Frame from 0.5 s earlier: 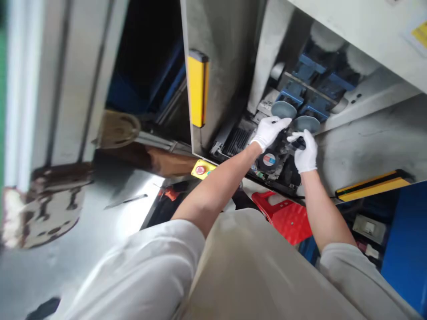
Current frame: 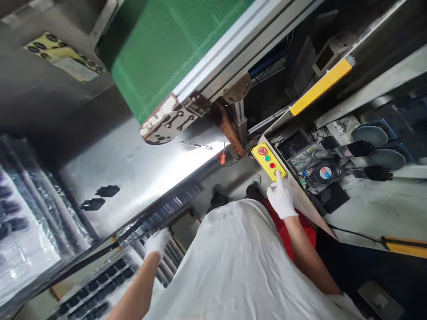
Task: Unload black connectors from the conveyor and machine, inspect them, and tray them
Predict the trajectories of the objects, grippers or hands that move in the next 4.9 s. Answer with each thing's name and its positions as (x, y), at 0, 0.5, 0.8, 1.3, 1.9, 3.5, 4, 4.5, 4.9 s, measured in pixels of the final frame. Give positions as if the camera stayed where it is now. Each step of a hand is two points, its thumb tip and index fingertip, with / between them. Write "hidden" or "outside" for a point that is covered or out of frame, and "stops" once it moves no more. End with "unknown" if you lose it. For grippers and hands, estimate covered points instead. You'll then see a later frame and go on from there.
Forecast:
black plastic connector: (93, 204) (93, 204) (92, 200) (107, 243) (157, 229) outside outside outside outside
black plastic connector: (108, 190) (108, 190) (108, 190) (108, 190) (108, 190) (108, 190) (108, 190) (123, 194) (154, 252)
orange-handled file: (223, 157) (223, 157) (223, 157) (223, 157) (204, 204) (178, 216) (182, 222) (187, 229) (184, 224)

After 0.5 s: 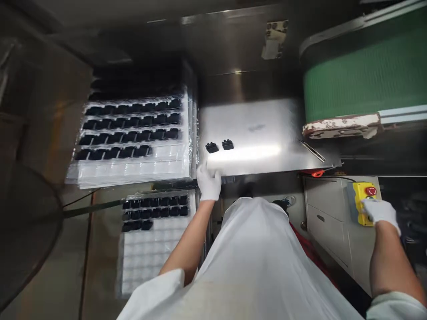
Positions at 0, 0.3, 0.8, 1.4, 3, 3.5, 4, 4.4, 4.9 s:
black plastic connector: (211, 148) (213, 147) (230, 190) (240, 198) (147, 163) (150, 155) (152, 148) stops
black plastic connector: (228, 144) (228, 144) (228, 144) (228, 144) (228, 144) (228, 144) (237, 157) (228, 215) (214, 247)
orange-handled file: (316, 173) (316, 173) (316, 173) (286, 204) (261, 200) (264, 208) (268, 216) (269, 213) (251, 234)
left hand: (218, 172)/(208, 162) (218, 151)/(213, 146) (236, 193)/(233, 189) (246, 201)/(243, 198) (152, 165)/(147, 163) (164, 146)/(167, 141) (238, 162)/(235, 152) (233, 221)/(230, 214) (213, 265)/(217, 246)

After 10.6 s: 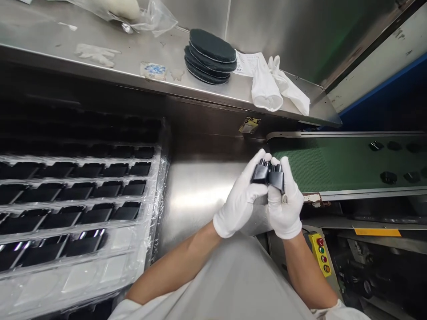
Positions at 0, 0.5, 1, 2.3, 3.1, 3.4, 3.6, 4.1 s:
cream-handled trimming knife: (285, 198) (294, 184) (302, 186) (287, 209) (263, 195) (277, 190) (272, 204) (286, 211)
black plastic connector: (261, 173) (254, 180) (252, 183) (252, 192) (239, 189) (239, 198) (239, 207) (237, 213)
black plastic connector: (276, 178) (276, 180) (280, 188) (265, 193) (257, 192) (267, 197) (264, 204) (267, 212)
left hand: (267, 187)/(266, 151) (263, 184)/(261, 161) (263, 190)/(253, 158) (261, 188)/(240, 189) (255, 195)/(250, 187) (252, 206)/(252, 189) (254, 216)/(255, 199) (262, 226)/(257, 205)
right hand: (266, 187)/(286, 158) (265, 182)/(273, 168) (264, 192)/(275, 171) (259, 196)/(275, 198) (257, 181)/(255, 192) (254, 202)/(256, 194) (253, 211)/(253, 199) (251, 222)/(256, 206)

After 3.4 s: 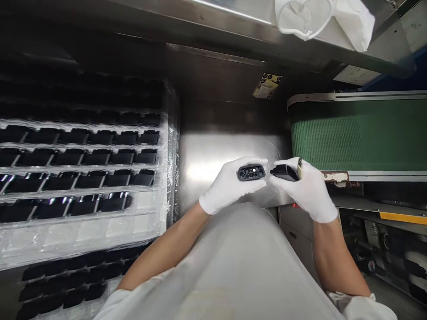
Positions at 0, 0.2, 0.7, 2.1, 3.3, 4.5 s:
cream-handled trimming knife: (300, 165) (291, 181) (313, 193) (267, 227) hidden (347, 308)
black plastic connector: (251, 172) (251, 181) (247, 188) (242, 211) (252, 221) (354, 285)
black plastic connector: (284, 172) (280, 180) (285, 189) (269, 190) stops
left hand: (267, 183)/(268, 163) (268, 193)/(270, 174) (278, 207)/(274, 182) (255, 231)/(258, 205) (258, 226)/(258, 215) outside/(376, 297)
right hand: (269, 177)/(272, 168) (267, 187)/(268, 174) (265, 200)/(273, 183) (264, 235)/(276, 255) (262, 234)/(264, 237) (346, 288)/(334, 298)

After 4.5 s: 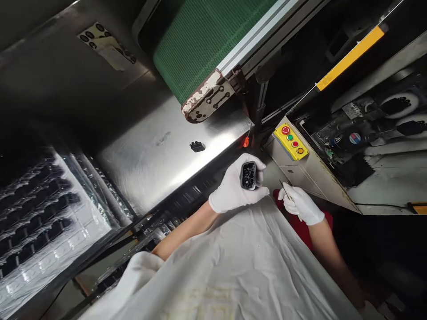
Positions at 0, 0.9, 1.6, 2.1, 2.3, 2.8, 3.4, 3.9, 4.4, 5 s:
cream-handled trimming knife: (291, 199) (250, 155) hidden hidden hidden outside outside (42, 69) outside outside
black plastic connector: (248, 175) (186, 153) (192, 150) stops
black plastic connector: hidden outside outside outside outside outside outside (17, 81) outside outside
left hand: (270, 194)/(261, 171) (187, 163)/(185, 161) (193, 151)/(194, 148) (159, 105)/(158, 107) (176, 1)/(173, 2) unknown
right hand: (284, 183)/(281, 199) (243, 159)/(249, 166) (202, 141)/(204, 139) outside outside outside outside (36, 99)/(38, 63) outside outside

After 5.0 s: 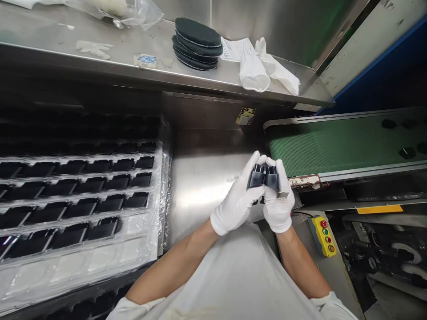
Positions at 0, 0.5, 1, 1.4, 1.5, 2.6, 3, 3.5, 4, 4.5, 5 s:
cream-handled trimming knife: (282, 195) (299, 190) (320, 191) (309, 196) (303, 198) (272, 193) (264, 197) (262, 192) (281, 196) (272, 196) (262, 195)
black plastic connector: (257, 176) (264, 174) (264, 184) (262, 182) (261, 184) (237, 193) (238, 196) (235, 196) (239, 201) (245, 201) (220, 205)
black plastic connector: (272, 178) (279, 176) (294, 188) (283, 185) (277, 185) (266, 194) (257, 197) (253, 195) (267, 199) (278, 185) (256, 188)
left hand: (266, 185)/(262, 151) (271, 181)/(266, 156) (278, 196)/(261, 158) (283, 188)/(258, 160) (277, 181)/(256, 165) (243, 182)/(251, 188) (251, 198)/(246, 200) (247, 202)/(246, 193) (254, 203)/(256, 191) (256, 209)/(254, 194) (234, 209)/(231, 196)
right hand: (264, 186)/(280, 162) (274, 181)/(283, 163) (280, 189)/(300, 166) (276, 185)/(292, 167) (271, 186)/(284, 172) (264, 189)/(251, 191) (251, 191)/(253, 198) (246, 199)/(245, 193) (252, 201)/(254, 190) (263, 190)/(263, 180) (262, 191)/(260, 186)

